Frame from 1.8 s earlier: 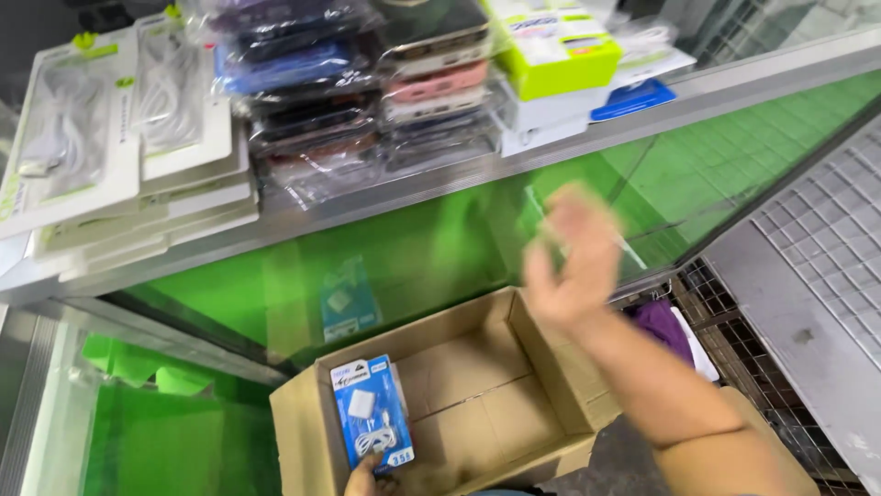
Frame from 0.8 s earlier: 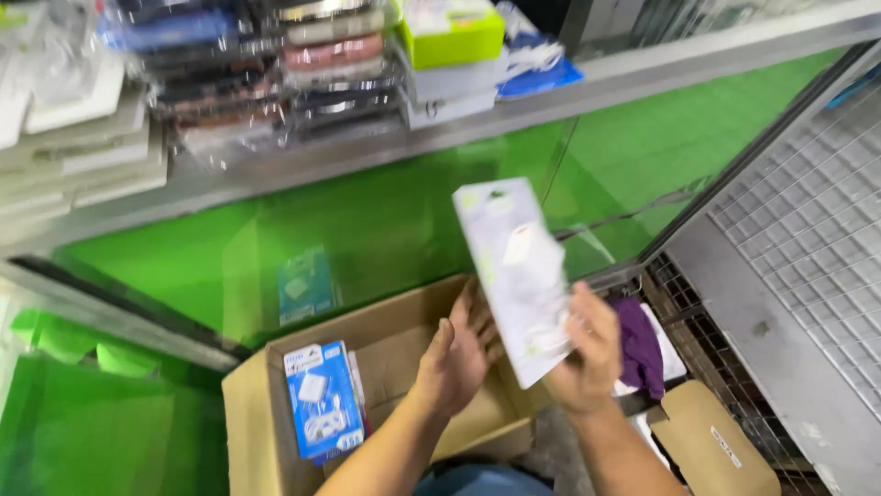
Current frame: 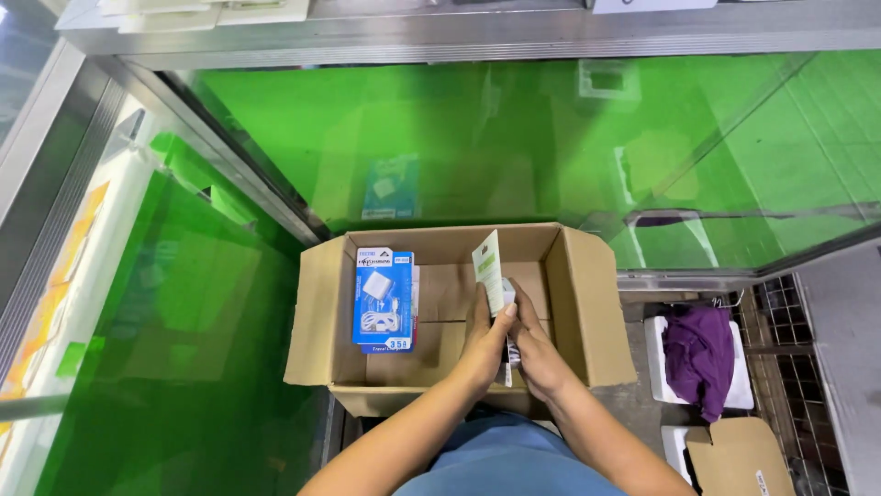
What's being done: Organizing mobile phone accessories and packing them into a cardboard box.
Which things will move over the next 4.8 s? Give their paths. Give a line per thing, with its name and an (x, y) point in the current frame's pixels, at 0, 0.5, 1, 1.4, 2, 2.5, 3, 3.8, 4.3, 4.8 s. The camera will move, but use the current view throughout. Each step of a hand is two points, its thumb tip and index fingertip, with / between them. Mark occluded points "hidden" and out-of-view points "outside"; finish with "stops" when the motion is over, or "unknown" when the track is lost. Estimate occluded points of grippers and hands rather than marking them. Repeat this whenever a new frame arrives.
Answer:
white fast-charging charger pack: (497, 296) (519, 313) (525, 300) (497, 326) (484, 319) (493, 328) (495, 331) (500, 335) (494, 337) (493, 332)
left hand: (513, 308)/(482, 281) (546, 345)/(490, 290) (515, 363)/(493, 308) (476, 344)/(480, 311) (484, 336)/(481, 315) (488, 338)/(491, 323) (491, 344)/(496, 328) (492, 338)/(500, 327) (489, 337)/(496, 327) (485, 334)/(492, 320)
right hand: (509, 314)/(508, 280) (536, 300)/(534, 273) (578, 250)/(565, 234) (578, 290)/(526, 255) (498, 308)/(520, 268) (494, 330)/(500, 286) (495, 328)/(512, 292) (501, 329)/(515, 291) (497, 335)/(504, 288) (500, 330)/(506, 296)

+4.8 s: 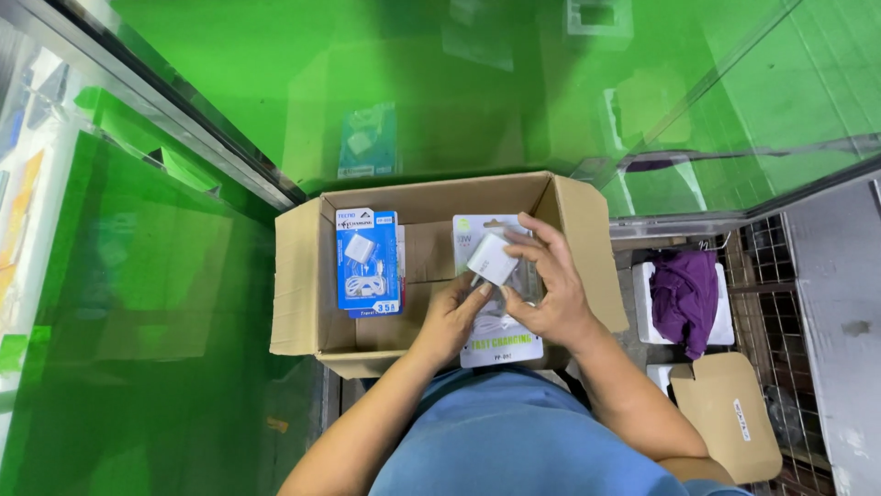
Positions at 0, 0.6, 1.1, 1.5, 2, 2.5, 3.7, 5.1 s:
white fast-charging charger pack: (497, 289) (488, 286) (502, 292) (497, 297) (493, 291) (498, 290) (488, 283) (451, 273)
left hand: (487, 292)/(494, 277) (485, 294)/(483, 288) (492, 296)/(498, 283) (487, 288)/(489, 280) (495, 301)/(488, 279) (496, 309)/(489, 282) (487, 313)/(479, 271) (448, 272)/(452, 257)
right hand: (505, 287)/(511, 251) (496, 293)/(515, 252) (505, 286)/(533, 250) (508, 278)/(537, 245) (511, 285)/(531, 254) (520, 280)/(542, 244) (532, 266)/(541, 257) (521, 319)/(529, 256)

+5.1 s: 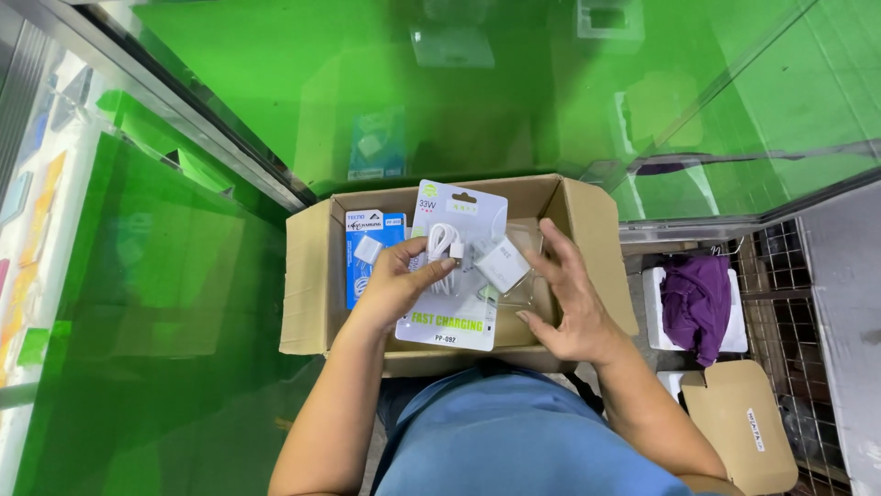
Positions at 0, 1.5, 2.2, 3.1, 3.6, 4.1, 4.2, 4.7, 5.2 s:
white fast-charging charger pack: (454, 266) (448, 255) (436, 216) (418, 202) (424, 205) (441, 224) (439, 223) (412, 218) (398, 211)
left hand: (452, 265)/(456, 250) (457, 306)/(485, 257) (427, 227)/(440, 203) (396, 212)/(409, 188) (403, 219)/(421, 196) (413, 234)/(441, 213) (407, 234)/(441, 214) (372, 229)/(405, 199) (359, 229)/(390, 194)
right hand: (525, 312)/(533, 249) (525, 316)/(540, 282) (534, 284)/(525, 268) (528, 291)/(518, 277) (527, 292)/(516, 280) (526, 292)/(523, 277) stops

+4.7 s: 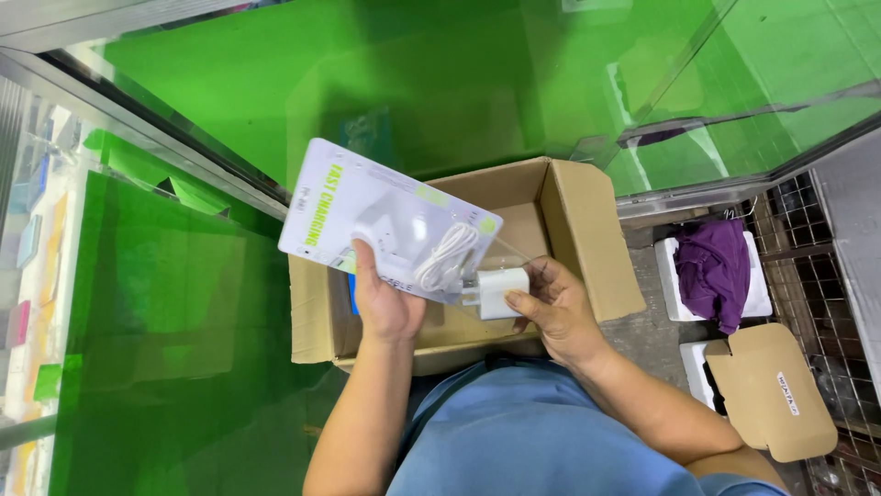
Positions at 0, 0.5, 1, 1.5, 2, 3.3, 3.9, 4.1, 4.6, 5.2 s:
white fast-charging charger pack: (395, 226) (378, 223) (383, 222) (418, 231) (412, 237) (456, 242) (410, 272) (393, 270) (379, 267) (364, 249)
left hand: (355, 241)/(387, 208) (340, 244)/(371, 205) (353, 246)/(380, 211) (388, 249)/(421, 221) (372, 250)/(414, 220) (452, 279)/(421, 245) (400, 312)/(378, 309) (396, 312)/(372, 316) (388, 307)/(396, 306) (369, 303)/(352, 293)
right hand: (514, 296)/(517, 277) (516, 294)/(517, 279) (513, 294)/(515, 278) (511, 288)/(510, 266) (517, 319)/(497, 278) (523, 244)/(509, 228) (447, 253)/(443, 242) (421, 247)/(417, 236) (397, 241)/(410, 231) outside

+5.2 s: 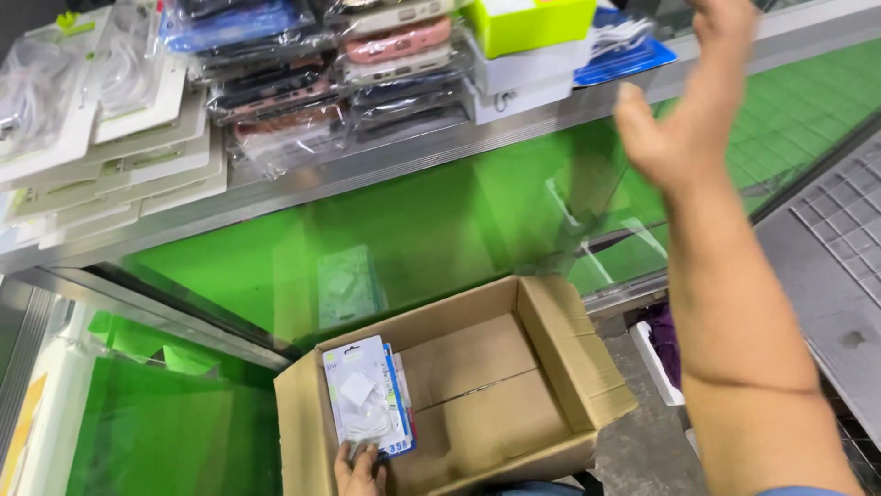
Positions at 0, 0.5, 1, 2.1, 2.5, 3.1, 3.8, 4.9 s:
blue and white Vivo charger pack: (622, 50) (648, 105) (470, 349) (485, 386) (466, 380) (476, 387) (493, 389) (467, 384)
left hand: (371, 450)/(350, 443) (446, 389)/(449, 368) (434, 367)/(494, 330) (474, 404)/(434, 365) (452, 397)/(460, 375) (464, 400)/(474, 397) (468, 397)/(480, 397) (437, 386)/(457, 392)
right hand: (640, 83)/(693, 11) (649, 153)/(680, 120) (513, 436)/(499, 388) (556, 336)/(514, 318) (499, 370)/(509, 320) (505, 393)/(494, 346) (547, 383)/(531, 341) (513, 407)/(501, 360)

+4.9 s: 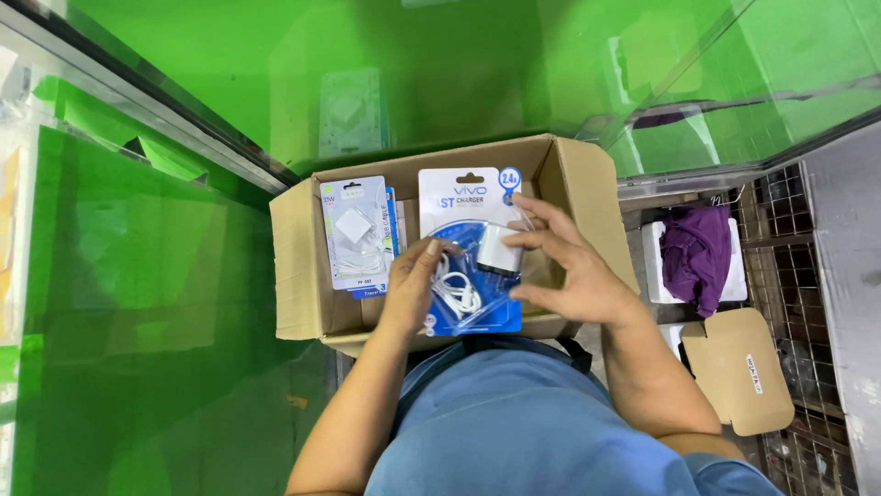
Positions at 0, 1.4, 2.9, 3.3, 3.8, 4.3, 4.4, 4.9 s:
blue and white Vivo charger pack: (469, 252) (432, 272) (434, 196) (394, 183) (389, 179) (389, 193) stops
left hand: (436, 245)/(456, 256) (449, 313)/(471, 258) (423, 217)/(437, 189) (383, 214)/(385, 177) (375, 204)/(367, 171) (373, 221)/(369, 188) stops
right hand: (513, 286)/(515, 236) (521, 279)/(536, 238) (518, 256)/(501, 227) (533, 270)/(511, 228) (528, 263)/(519, 242) (523, 268)/(511, 248) stops

